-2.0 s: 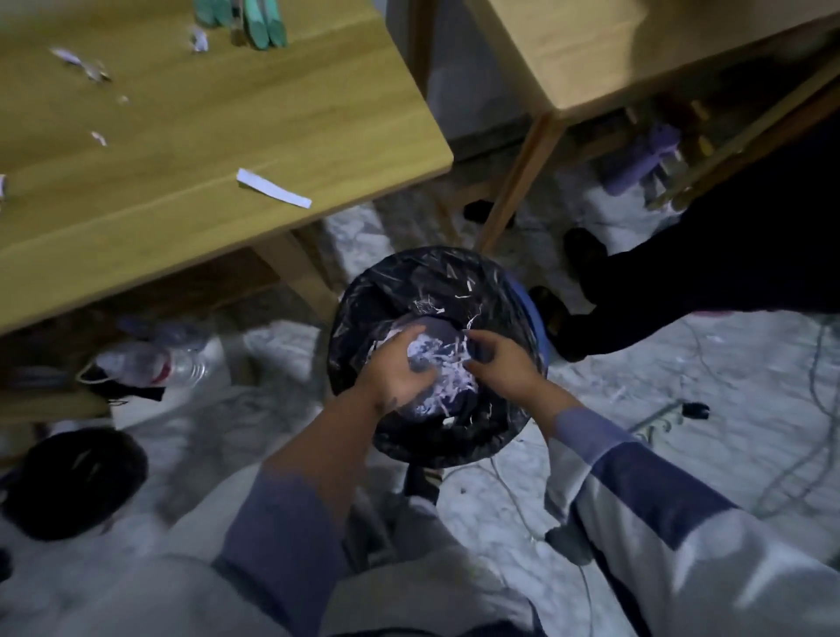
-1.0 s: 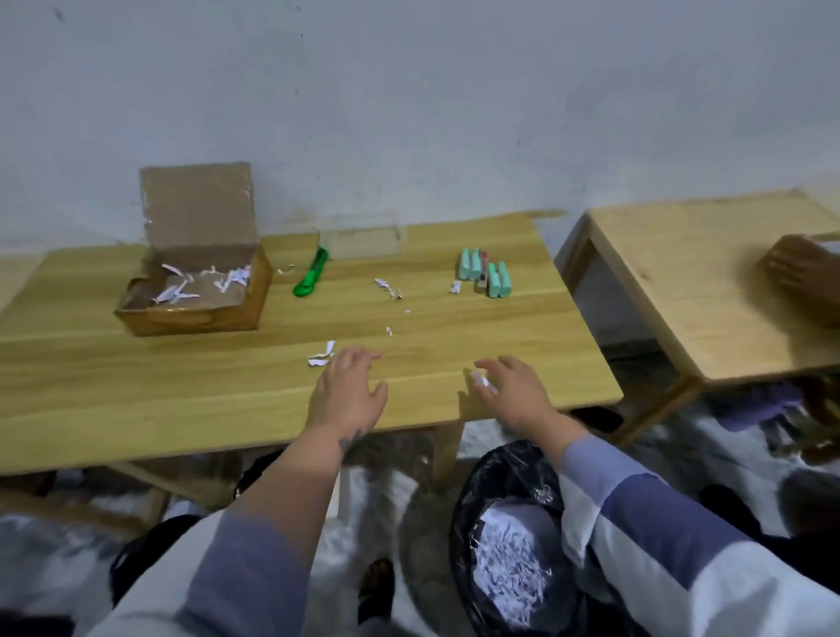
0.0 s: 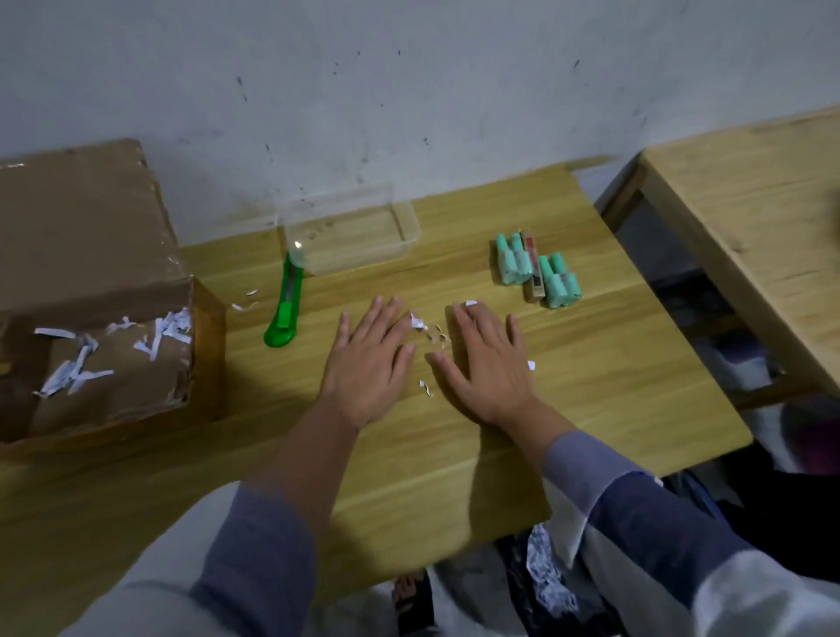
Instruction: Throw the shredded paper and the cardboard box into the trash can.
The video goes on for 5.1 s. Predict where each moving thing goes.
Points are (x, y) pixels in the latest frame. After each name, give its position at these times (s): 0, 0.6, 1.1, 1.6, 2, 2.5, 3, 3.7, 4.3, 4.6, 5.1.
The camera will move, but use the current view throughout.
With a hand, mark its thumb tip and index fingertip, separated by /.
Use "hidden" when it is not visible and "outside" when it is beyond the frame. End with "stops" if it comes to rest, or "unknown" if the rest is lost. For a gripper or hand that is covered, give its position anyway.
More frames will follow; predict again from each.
small bunch of white paper scraps: (428, 330) (440, 357) (451, 369) (554, 391) (667, 464) (662, 549) hidden hidden hidden hidden hidden
open brown cardboard box: (98, 348) (98, 348) (98, 348) (98, 348) (98, 348) (98, 348) (98, 348) (98, 348) (139, 338) (153, 337) (158, 333)
left hand: (410, 341)/(412, 307) (385, 375)/(379, 329) (395, 378)/(383, 332) (500, 399)/(492, 349) (557, 417)/(549, 364) (556, 419)/(548, 367) (543, 423)/(539, 376) (154, 504)/(153, 438) (33, 394)/outside (28, 380)/outside outside
right hand: (437, 350)/(457, 303) (438, 364)/(451, 322) (450, 375)/(455, 372) (550, 401)/(554, 391) (681, 488)/(675, 471) (704, 574)/(682, 541) (727, 544)/(704, 518) (367, 454)/(346, 431) (224, 325)/(224, 301) (242, 299)/(244, 296) (206, 280)/(207, 269)

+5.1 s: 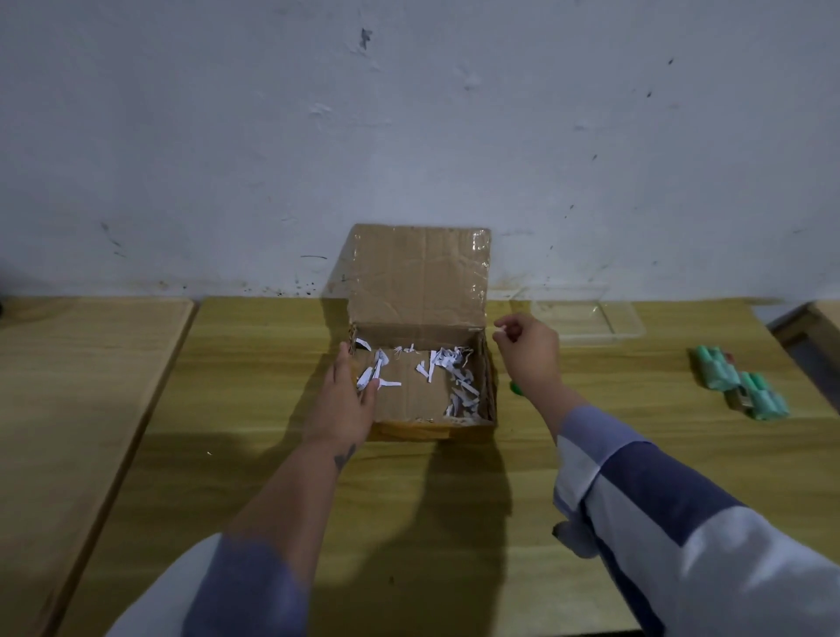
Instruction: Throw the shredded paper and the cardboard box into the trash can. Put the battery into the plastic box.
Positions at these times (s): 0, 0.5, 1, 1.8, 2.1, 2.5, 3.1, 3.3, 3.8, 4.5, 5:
open brown cardboard box: (420, 361) (423, 360) (471, 357) outside outside outside outside outside outside outside hidden
bunch of mint-green batteries: (739, 382) (739, 382) (739, 382) (739, 382) (739, 382) (739, 382) (739, 382) (739, 382) (739, 382) (736, 376) (722, 361)
left hand: (375, 372)/(341, 336) (356, 375)/(342, 334) (413, 374)/(404, 329) outside outside outside outside outside (786, 527)/(767, 499) (593, 330)/(559, 296) (579, 325)/(530, 292)
right hand: (503, 332)/(499, 324) (483, 339)/(480, 322) (566, 354)/(556, 332) outside outside outside outside outside outside (773, 406)/(759, 385) (712, 361)/(745, 355)

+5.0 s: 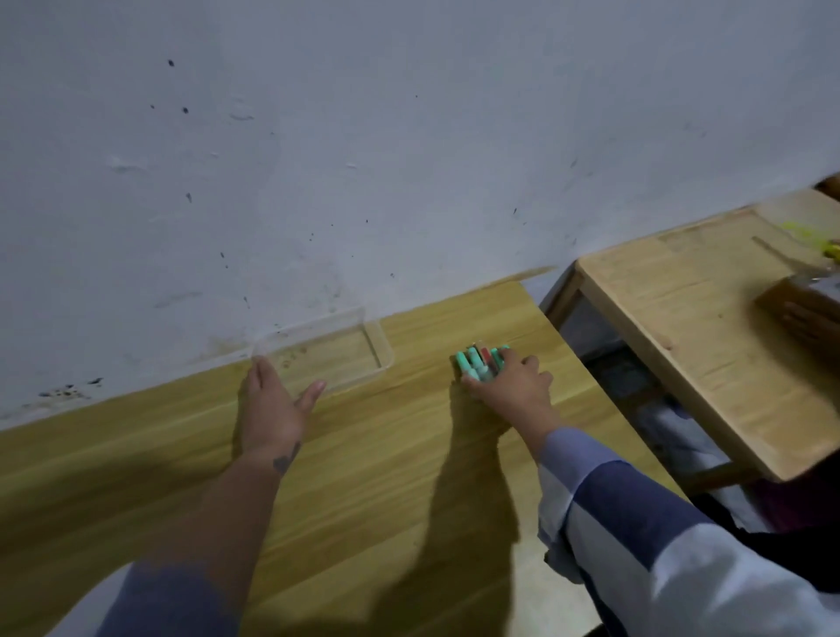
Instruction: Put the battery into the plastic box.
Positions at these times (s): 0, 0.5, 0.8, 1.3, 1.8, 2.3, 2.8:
bunch of mint-green batteries: (483, 364) (467, 367) (435, 341) (320, 361) (308, 367) (312, 365) (299, 369)
left hand: (317, 377)/(256, 351) (323, 382)/(257, 353) (323, 384)/(257, 352) (315, 393)/(261, 351) (316, 391)/(262, 350) (315, 390)/(261, 348) (304, 402)/(261, 351)
right hand: (466, 373)/(505, 350) (457, 384)/(475, 349) (423, 363)/(438, 325) (323, 384)/(311, 341) (317, 392)/(310, 338) (321, 373)/(332, 329) (330, 385)/(312, 357)

